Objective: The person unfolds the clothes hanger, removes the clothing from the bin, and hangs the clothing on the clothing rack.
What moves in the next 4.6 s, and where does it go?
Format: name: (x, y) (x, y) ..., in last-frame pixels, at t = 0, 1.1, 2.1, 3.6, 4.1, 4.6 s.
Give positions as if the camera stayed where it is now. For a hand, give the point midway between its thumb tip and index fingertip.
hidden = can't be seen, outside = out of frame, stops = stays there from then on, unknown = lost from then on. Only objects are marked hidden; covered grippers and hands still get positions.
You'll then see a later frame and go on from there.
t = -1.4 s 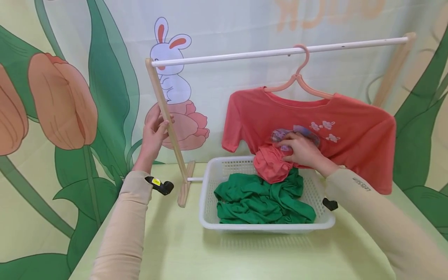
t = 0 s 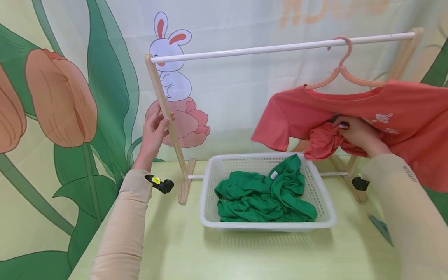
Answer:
coral red printed T-shirt: (350, 117) (341, 128) stops
light blue folding hanger: (382, 229) (382, 229) (382, 229) (382, 229) (398, 235) (397, 238)
right hand: (326, 129) (301, 143) (302, 153) (371, 207) (384, 214) (381, 217)

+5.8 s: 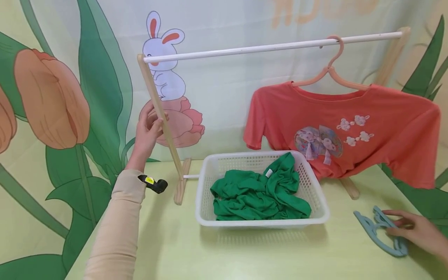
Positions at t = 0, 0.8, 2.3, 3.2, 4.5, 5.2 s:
light blue folding hanger: (382, 232) (375, 217) (266, 181) (253, 183) (261, 177) (256, 167)
left hand: (166, 112) (165, 111) (163, 114) (241, 170) (220, 169) (241, 185)
right hand: (370, 212) (368, 196) (275, 165) (263, 168) (297, 153) (298, 161)

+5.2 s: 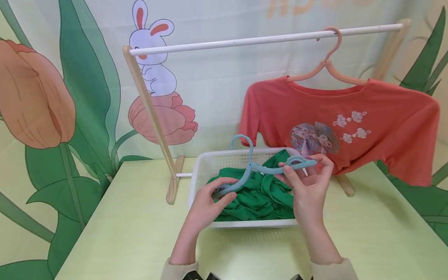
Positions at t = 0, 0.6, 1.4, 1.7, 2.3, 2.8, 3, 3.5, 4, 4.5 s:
light blue folding hanger: (251, 166) (250, 168) (243, 168) (240, 168) (240, 168) (227, 156) (222, 151) (228, 152) (241, 157) (247, 166)
left hand: (235, 185) (230, 181) (224, 183) (220, 183) (219, 180) (209, 172) (207, 169) (212, 169) (222, 174) (220, 178)
right hand: (293, 160) (274, 173) (274, 167) (278, 156) (289, 153) (308, 157) (306, 162) (309, 169) (280, 170) (279, 179)

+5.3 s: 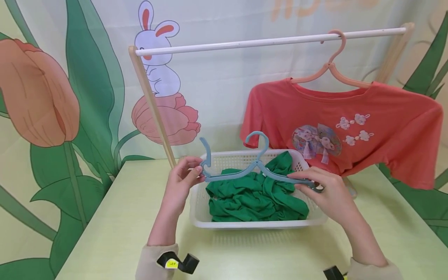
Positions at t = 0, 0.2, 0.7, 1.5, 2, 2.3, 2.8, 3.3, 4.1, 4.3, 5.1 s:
light blue folding hanger: (258, 163) (255, 162) (253, 153) (261, 138) (261, 140) (262, 141) (265, 143) (270, 146) (280, 143) (280, 142) (283, 140)
left hand: (204, 162) (198, 159) (194, 159) (203, 164) (206, 155) (208, 160) (213, 161) (217, 163) (226, 161) stops
right hand: (287, 180) (283, 183) (283, 174) (286, 164) (288, 165) (287, 165) (280, 158) (280, 159) (288, 155) (289, 154) (292, 151)

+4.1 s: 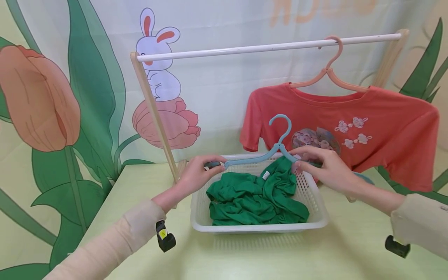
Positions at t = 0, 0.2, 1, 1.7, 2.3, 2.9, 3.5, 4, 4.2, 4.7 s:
light blue folding hanger: (279, 146) (280, 145) (283, 143) (299, 130) (305, 123) (305, 125) (312, 122) (319, 117) (319, 118) (317, 121)
left hand: (226, 164) (227, 163) (229, 163) (220, 158) (238, 159) (247, 173) (239, 163) (231, 155) (231, 158) (233, 171)
right hand: (288, 158) (289, 157) (291, 154) (307, 143) (311, 137) (311, 139) (317, 138) (323, 134) (323, 135) (322, 138)

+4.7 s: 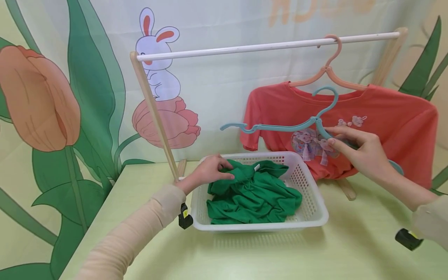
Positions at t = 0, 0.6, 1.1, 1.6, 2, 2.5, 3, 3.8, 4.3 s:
light blue folding hanger: (316, 120) (318, 121) (318, 123) (319, 128) (319, 131) (315, 131) (305, 134) (290, 132) (280, 135)
green T-shirt: (252, 193) (252, 193) (251, 191) (247, 188) (245, 185) (245, 187) (246, 189) (245, 188) (243, 187)
left hand: (233, 170) (233, 169) (229, 156) (222, 145) (219, 140) (219, 145) (222, 147) (225, 146) (226, 142)
right hand: (321, 137) (322, 138) (322, 139) (325, 143) (325, 145) (320, 145) (310, 147) (298, 143) (290, 146)

